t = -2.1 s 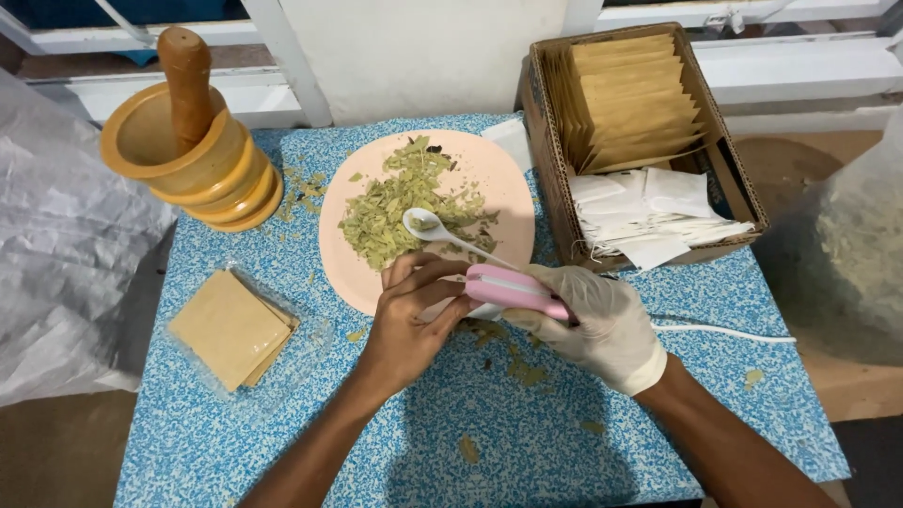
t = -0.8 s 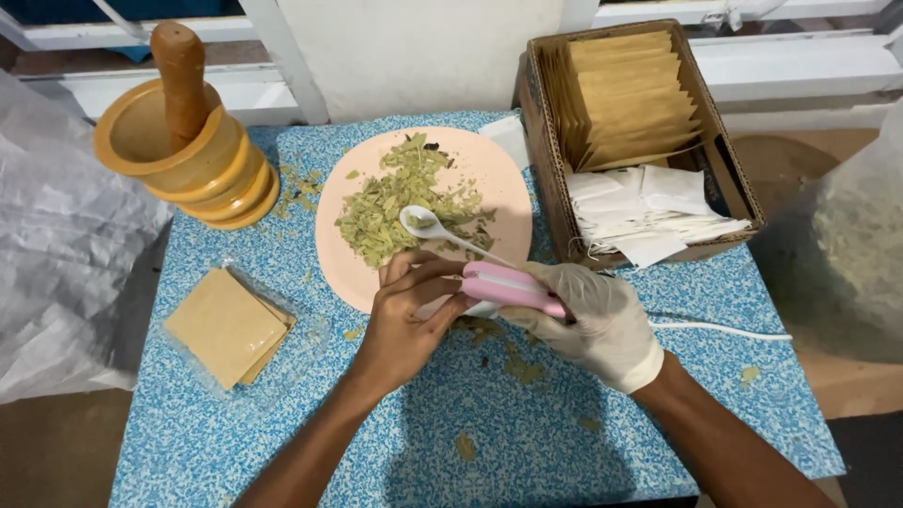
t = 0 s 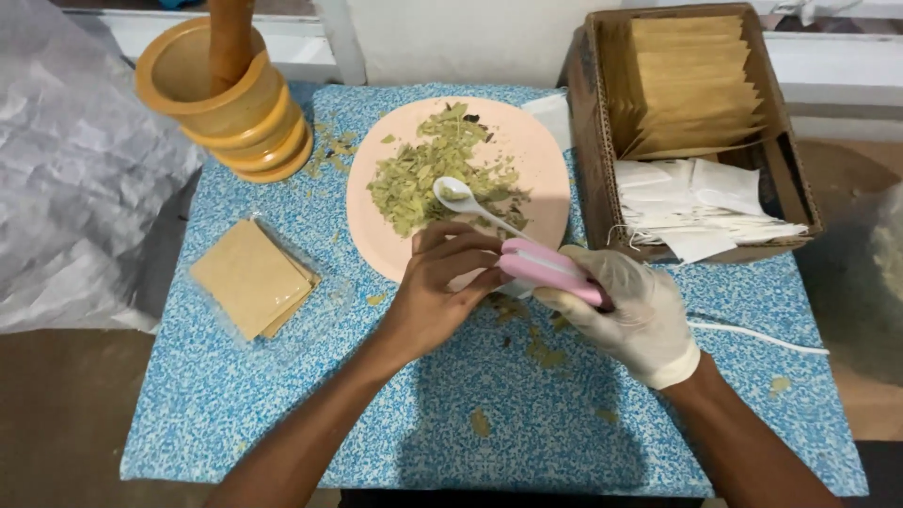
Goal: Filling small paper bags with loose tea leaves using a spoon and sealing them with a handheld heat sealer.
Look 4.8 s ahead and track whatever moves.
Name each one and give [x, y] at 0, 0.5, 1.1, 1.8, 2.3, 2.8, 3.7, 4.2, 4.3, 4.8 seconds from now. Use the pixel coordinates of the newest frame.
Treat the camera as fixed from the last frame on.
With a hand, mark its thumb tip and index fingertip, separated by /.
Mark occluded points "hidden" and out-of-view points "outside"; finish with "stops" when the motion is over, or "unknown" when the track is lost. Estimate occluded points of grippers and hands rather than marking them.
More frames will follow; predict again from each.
pink handheld heat sealer: [556, 272] [556, 272] [557, 271] [578, 268] [735, 307] [750, 326] [771, 348] stops
small white tea bag: [514, 288] [514, 288] [508, 278] [511, 264] [517, 263] [516, 260] [510, 256] [505, 242] [509, 246] [512, 257]
left hand: [504, 268]/[503, 268] [506, 269]/[502, 269] [501, 272]/[500, 264] [500, 272]/[502, 251] [502, 268]/[502, 252] [497, 265]/[500, 250] [492, 264]/[494, 247] [487, 254]/[484, 248] [491, 259]/[487, 250] [502, 274]/[492, 224]
right hand: [545, 299]/[564, 262] [548, 296]/[566, 259] [549, 295]/[567, 254] [604, 279]/[542, 241] [745, 298]/[701, 246] [719, 360]/[711, 306] [665, 355]/[662, 291] [504, 268]/[504, 233] [504, 271]/[504, 239] [505, 265]/[505, 256]

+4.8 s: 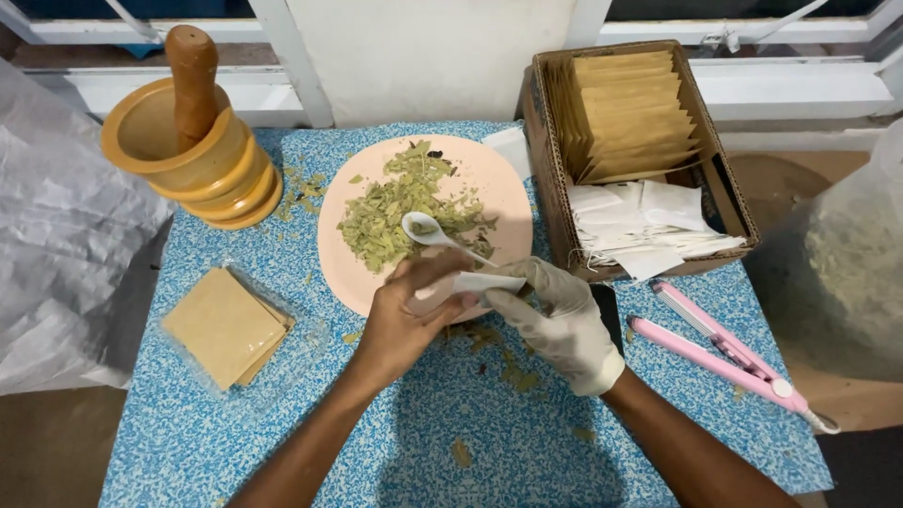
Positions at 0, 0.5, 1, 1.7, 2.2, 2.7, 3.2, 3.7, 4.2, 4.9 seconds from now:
small white tea bag: [478, 286] [474, 290] [466, 299] [464, 294] [463, 295] [457, 289] [417, 256] [428, 258] [432, 260] [395, 228]
left hand: [471, 303]/[458, 256] [470, 304]/[442, 260] [466, 304]/[461, 273] [468, 311]/[468, 304] [467, 310]/[466, 304] [454, 301]/[457, 294] [419, 268]/[427, 265] [430, 272]/[435, 268] [433, 275]/[436, 271] [385, 251]/[390, 244]
right hand: [471, 296]/[470, 287] [467, 299]/[472, 297] [459, 309]/[460, 298] [469, 303]/[467, 292] [465, 302]/[465, 291] [470, 301]/[473, 283] [475, 290]/[489, 283] [477, 295]/[501, 292] [475, 290]/[501, 297] [406, 326]/[403, 325]

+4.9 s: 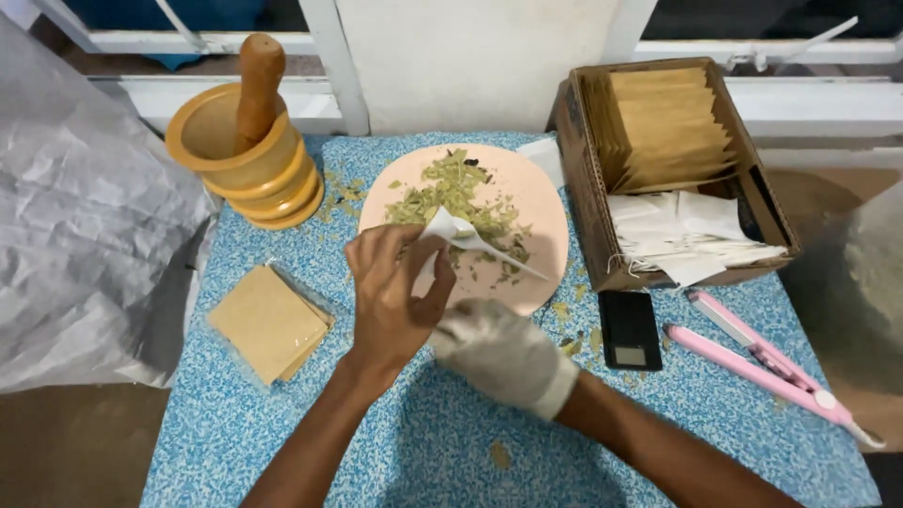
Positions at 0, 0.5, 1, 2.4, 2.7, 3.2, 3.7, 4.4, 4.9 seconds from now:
small white tea bag: [447, 234] [413, 220] [392, 221] [502, 302] [500, 298] [498, 304] [505, 310] [470, 294] [450, 288]
brown paper envelope: hidden hidden hidden [529, 360] [528, 346] [526, 342] [524, 346] [549, 347] [482, 252]
left hand: [436, 256]/[442, 249] [409, 238]/[415, 231] [392, 234]/[397, 228] [502, 321]/[500, 316] [500, 319]/[503, 313] [499, 319]/[496, 319] [513, 330]/[507, 327] [478, 302]/[473, 299] [486, 292]/[454, 286]
right hand: [444, 333]/[441, 332] [388, 332]/[376, 331] [362, 328]/[343, 325] [539, 322]/[533, 319] [543, 316]/[534, 314] [547, 324]/[543, 313] [540, 327]/[531, 327] [574, 339]/[574, 353] [496, 314]/[533, 311]

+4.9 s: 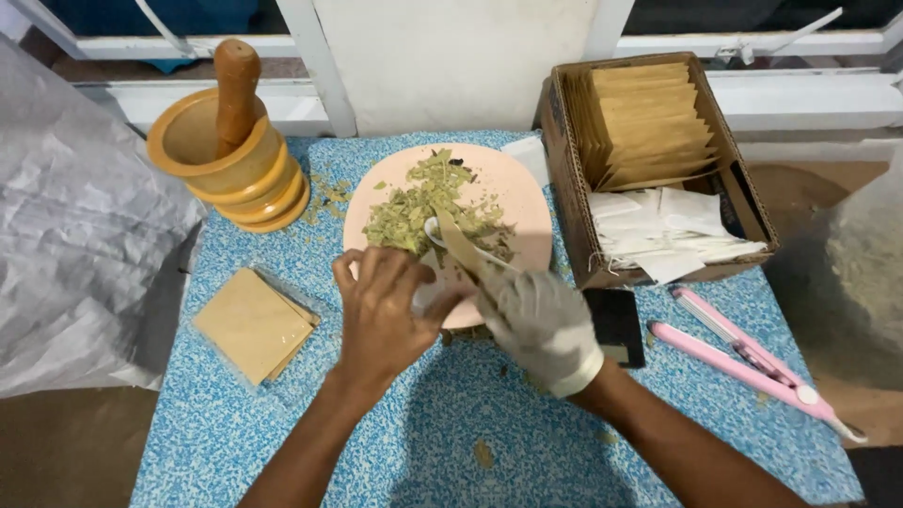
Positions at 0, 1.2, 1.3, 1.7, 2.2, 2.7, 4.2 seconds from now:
small white tea bag: [427, 284] [448, 314] [457, 292] [392, 242] [391, 249] [387, 272] [400, 280]
brown paper envelope: [460, 247] [467, 248] [487, 227] [469, 251] [463, 256] [469, 252] [484, 250]
left hand: [463, 287]/[433, 281] [465, 300]/[461, 303] [464, 298]/[458, 299] [414, 252]/[410, 246] [394, 247]/[407, 248] [407, 256]/[417, 258] [419, 263]/[427, 268]
right hand: [474, 308]/[511, 304] [478, 295]/[492, 296] [493, 289]/[501, 294] [514, 295]/[511, 296] [524, 279]/[509, 269] [508, 249]/[506, 258] [525, 267]/[504, 255]

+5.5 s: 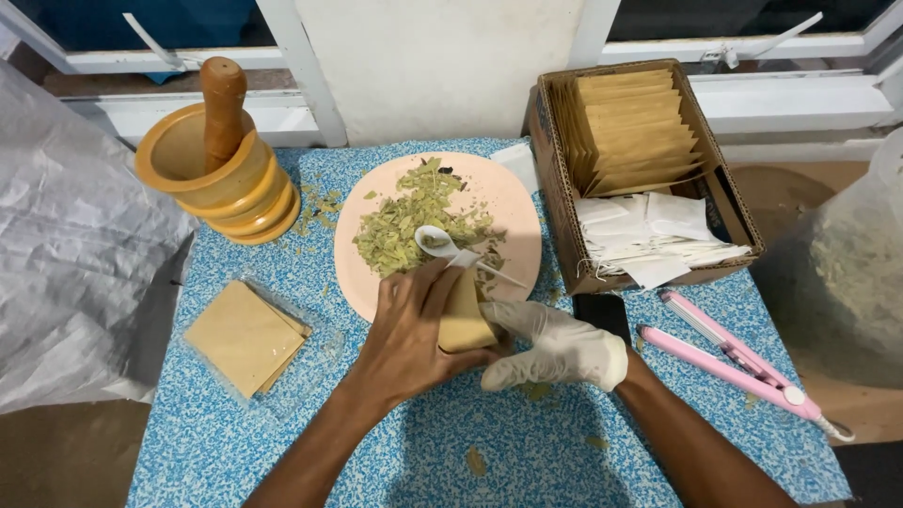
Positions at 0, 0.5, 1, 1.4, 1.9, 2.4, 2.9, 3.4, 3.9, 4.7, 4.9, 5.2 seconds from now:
small white tea bag: [460, 261] [455, 259] [484, 285] [469, 270] [488, 284] [524, 250] [504, 272] [494, 284] [497, 287] [494, 308] [494, 318] [497, 345]
brown paper envelope: [461, 313] [454, 313] [471, 337] [459, 321] [474, 343] [446, 305] [444, 303] [441, 299] [444, 301] [442, 313] [449, 323] [457, 337]
left hand: [497, 362]/[459, 270] [490, 343]/[454, 269] [496, 368]/[482, 294] [497, 355]/[470, 278] [503, 381]/[494, 300] [484, 335]/[445, 260] [485, 332]/[439, 257] [483, 331]/[433, 252] [484, 337]/[444, 257] [482, 359]/[460, 268] [490, 378]/[472, 275] [486, 398]/[480, 283]
right hand: [459, 385]/[454, 326] [471, 380]/[454, 326] [454, 398]/[436, 342] [505, 283]/[484, 285] [493, 289]/[483, 269] [512, 259]/[529, 238] [486, 299]/[489, 251] [488, 333]/[499, 266] [486, 296]/[488, 258] [499, 346]/[510, 315] [509, 319]/[506, 312] [515, 362]/[491, 345]

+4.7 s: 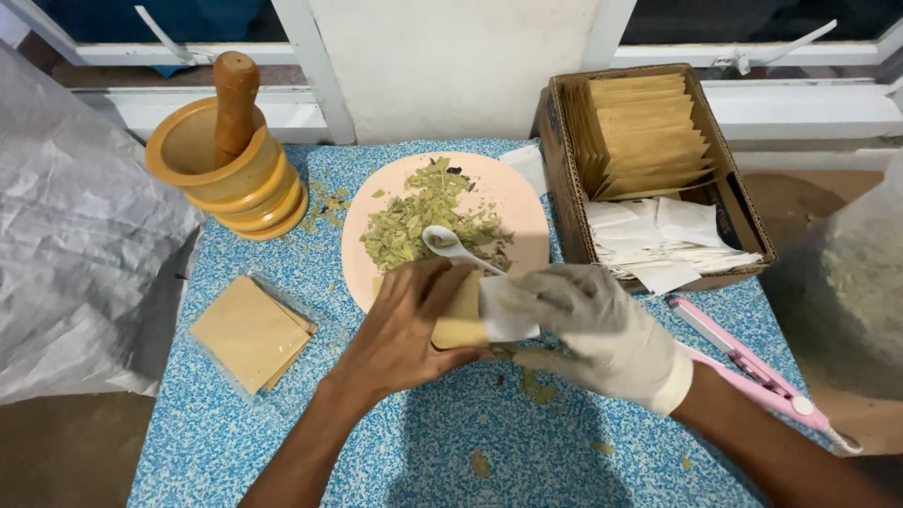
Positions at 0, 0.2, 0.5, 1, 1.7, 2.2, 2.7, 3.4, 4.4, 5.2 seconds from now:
small white tea bag: [505, 309] [504, 319] [507, 346] hidden hidden hidden hidden hidden hidden hidden
brown paper envelope: [451, 313] [459, 323] [468, 338] [470, 348] [482, 356] [478, 357] [478, 355] [471, 340] [470, 344] [477, 346]
left hand: [491, 360]/[471, 269] [500, 379]/[484, 276] [496, 400]/[491, 284] [498, 398]/[497, 300] [490, 396]/[496, 312] [496, 398]/[495, 317] [501, 398]/[503, 315] [497, 383]/[487, 293] [495, 384]/[488, 295] [487, 384]/[489, 299]
right hand: [509, 347]/[521, 317] [519, 321]/[516, 314] [525, 364]/[502, 347] [539, 299]/[516, 294] [530, 380]/[525, 290] [569, 328]/[544, 287] [508, 366]/[468, 349] [547, 317]/[524, 286] [514, 370]/[532, 382] [527, 375]/[533, 382]

